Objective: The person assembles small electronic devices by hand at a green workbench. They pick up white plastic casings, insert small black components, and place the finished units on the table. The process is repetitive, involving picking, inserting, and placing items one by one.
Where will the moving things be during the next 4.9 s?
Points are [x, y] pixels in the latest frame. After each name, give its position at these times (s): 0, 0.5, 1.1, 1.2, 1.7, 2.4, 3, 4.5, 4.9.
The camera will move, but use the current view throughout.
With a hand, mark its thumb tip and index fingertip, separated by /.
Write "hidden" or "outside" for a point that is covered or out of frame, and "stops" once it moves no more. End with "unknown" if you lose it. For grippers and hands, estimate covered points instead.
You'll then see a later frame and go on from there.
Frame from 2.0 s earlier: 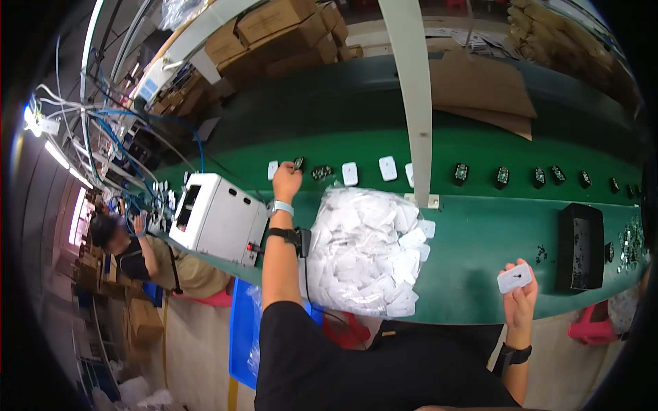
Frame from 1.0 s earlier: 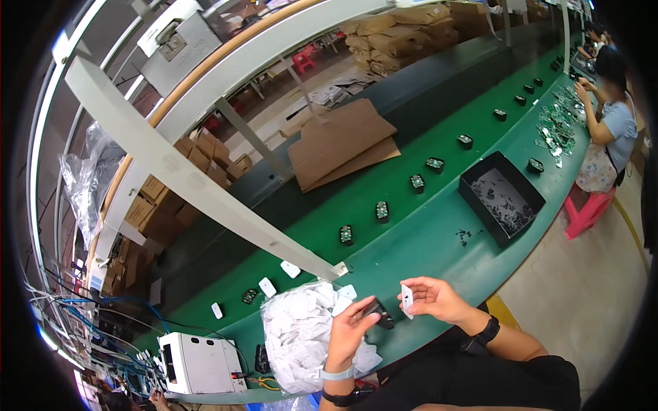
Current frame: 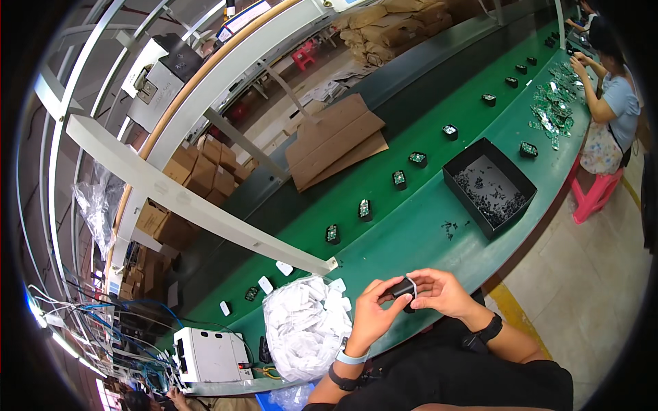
black housing with green circuit board: [403, 292] [407, 296] [397, 280] [395, 276] [385, 287] [375, 280] [375, 275] [387, 310] [374, 314]
white plastic cover: [412, 290] [417, 293] [405, 280] [405, 277] [392, 293] [379, 285] [383, 280] [402, 290] [393, 292]
left hand: [408, 298]/[403, 278] [411, 297]/[408, 281] [397, 286]/[390, 272] [397, 283]/[391, 269] [389, 293]/[385, 274] [370, 287]/[366, 272] [381, 289]/[368, 270] [396, 300]/[400, 301] [387, 305]/[388, 303]
right hand: [414, 305]/[408, 276] [417, 303]/[410, 278] [405, 294]/[404, 266] [404, 290]/[403, 265] [395, 297]/[388, 275] [388, 283]/[390, 276] [387, 289]/[393, 282] [408, 294]/[400, 283] [403, 301]/[399, 294]

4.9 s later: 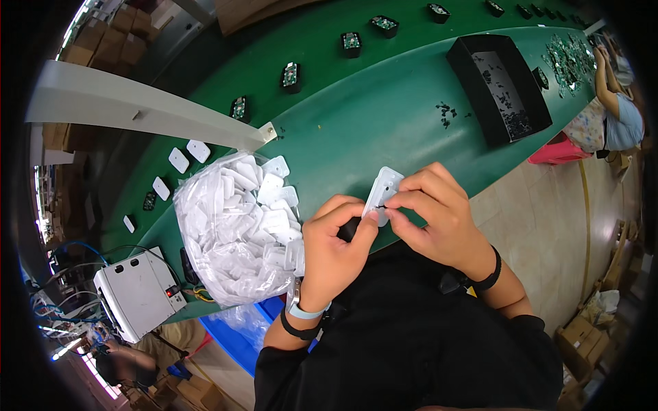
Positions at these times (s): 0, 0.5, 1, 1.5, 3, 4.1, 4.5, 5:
black housing with green circuit board: [350, 229] [354, 236] [347, 236] [347, 234] [354, 239] [356, 246] [350, 244] [355, 242]
white plastic cover: [382, 196] [387, 209] [391, 219] [389, 210] [391, 220] [389, 221] [392, 219] [397, 229]
small black plastic insert: [381, 208] [394, 204] [396, 216] [389, 190] [400, 219] [396, 217] [395, 218] [399, 226]
left hand: [372, 215]/[371, 212] [378, 226]/[376, 221] [373, 232]/[380, 227] [373, 223]/[377, 224] [379, 230]/[383, 229] [380, 235]/[379, 231] [382, 231]/[377, 230] [385, 231]/[380, 236]
right hand: [398, 213]/[400, 204] [408, 207]/[413, 202] [406, 221]/[392, 188] [407, 212]/[404, 188] [417, 222]/[415, 214] [408, 219]/[417, 210] [408, 217]/[398, 191] [415, 246]/[401, 199]

